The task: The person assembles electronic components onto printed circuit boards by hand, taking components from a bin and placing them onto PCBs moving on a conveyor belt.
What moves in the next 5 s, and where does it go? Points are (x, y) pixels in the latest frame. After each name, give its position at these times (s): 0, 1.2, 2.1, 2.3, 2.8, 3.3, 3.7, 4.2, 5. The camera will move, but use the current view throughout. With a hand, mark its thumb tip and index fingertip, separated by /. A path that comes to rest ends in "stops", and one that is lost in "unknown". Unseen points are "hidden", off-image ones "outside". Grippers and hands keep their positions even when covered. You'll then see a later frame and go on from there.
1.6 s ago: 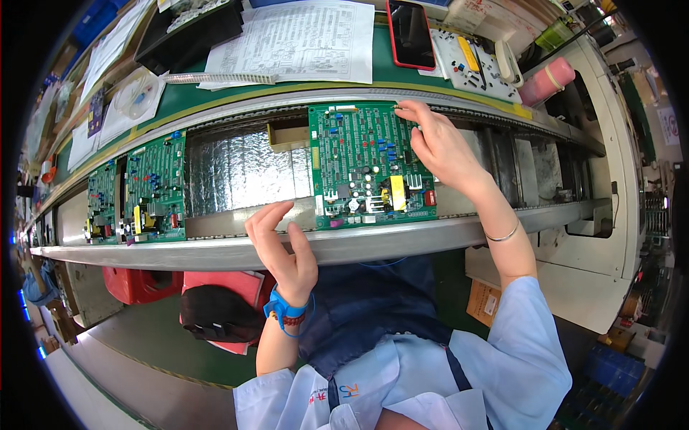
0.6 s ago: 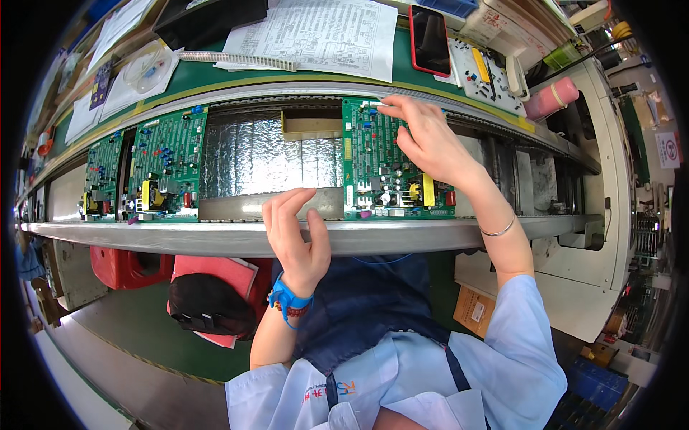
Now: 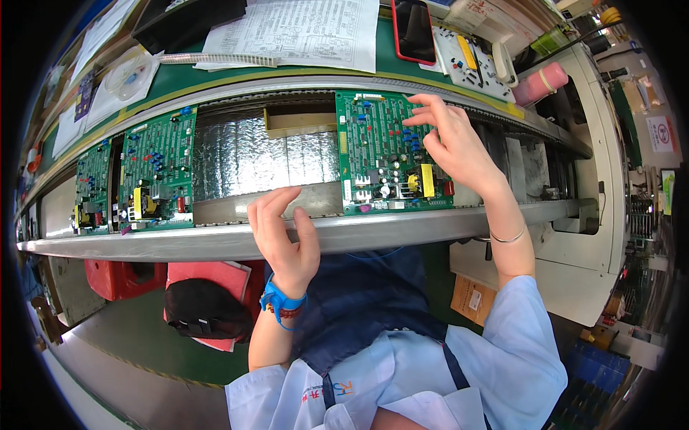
green circuit board with yellow transformer: (395, 153) (395, 153) (434, 150) (451, 153) (508, 160) (534, 163) (542, 166) stops
green circuit board with yellow transformer: (157, 171) (157, 171) (157, 171) (157, 171) (157, 171) (157, 171) (184, 168) (306, 153) (353, 155)
left hand: (297, 210)/(295, 190) (282, 212)/(281, 191) (274, 217)/(274, 197) (270, 218)/(271, 198) (259, 231)/(260, 216) (131, 246)/(119, 228) (129, 224)/(128, 213) (234, 230)/(217, 203) (302, 272)/(302, 253)
right hand: (429, 131)/(414, 101) (421, 143)/(401, 109) (355, 194)/(335, 163) (373, 194)/(358, 165) (451, 181)/(447, 161) (496, 175)/(498, 157) (479, 167)/(479, 147) (336, 200)/(330, 183) (316, 196)/(304, 181)

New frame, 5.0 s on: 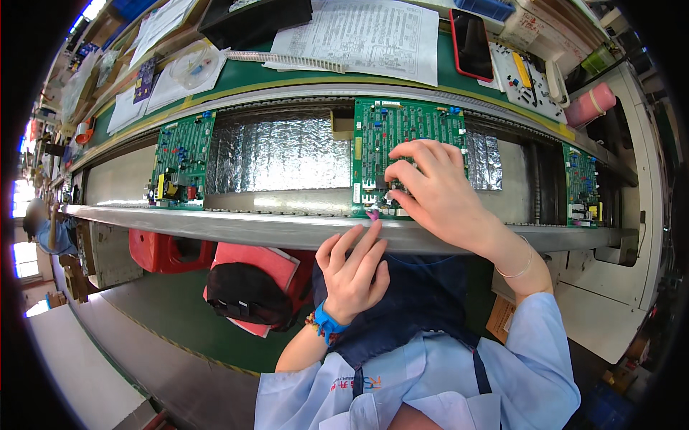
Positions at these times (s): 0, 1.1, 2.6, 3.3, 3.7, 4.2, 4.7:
green circuit board with yellow transformer: (582, 186) (582, 186) (582, 186) (588, 185) (590, 185) (597, 188) (601, 191)
left hand: (376, 261)/(380, 243) (399, 251)/(401, 230) (428, 232)/(441, 211) (440, 229)/(452, 208) (396, 239)/(417, 229) (383, 218)/(396, 219) (390, 219)/(402, 216)
right hand: (399, 194)/(393, 180) (481, 190)/(479, 183) (537, 191)/(537, 183) (559, 194)/(565, 188) (561, 194)/(569, 189) (573, 191)/(582, 187) (566, 174)/(569, 166)

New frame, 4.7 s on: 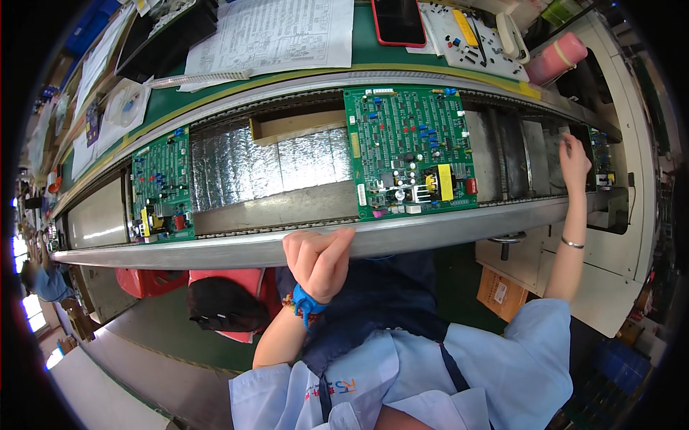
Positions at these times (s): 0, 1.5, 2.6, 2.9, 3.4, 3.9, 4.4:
green circuit board with yellow transformer: (411, 152) (347, 157) (355, 156) stops
left hand: (344, 232)/(351, 230) (330, 209)/(333, 175) (328, 257)/(335, 240) (326, 256)/(333, 243) (327, 259)/(334, 246) (321, 257)/(329, 246) (314, 258)/(321, 246)
right hand: (561, 144)/(563, 134) (429, 165)/(426, 165) (413, 182)/(448, 182) (416, 178)/(452, 178) (420, 172)/(454, 178) (405, 153)/(440, 151) (413, 155)/(405, 146)

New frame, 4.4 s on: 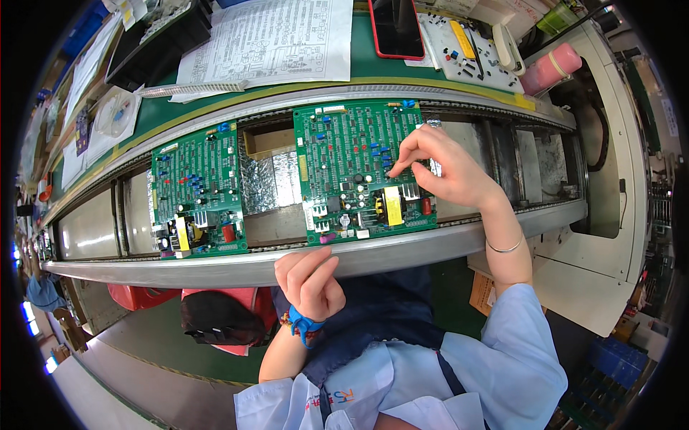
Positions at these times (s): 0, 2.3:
left hand: (323, 269)/(333, 258) (280, 274)/(283, 263)
right hand: (416, 169)/(408, 161) (411, 122)/(406, 109)

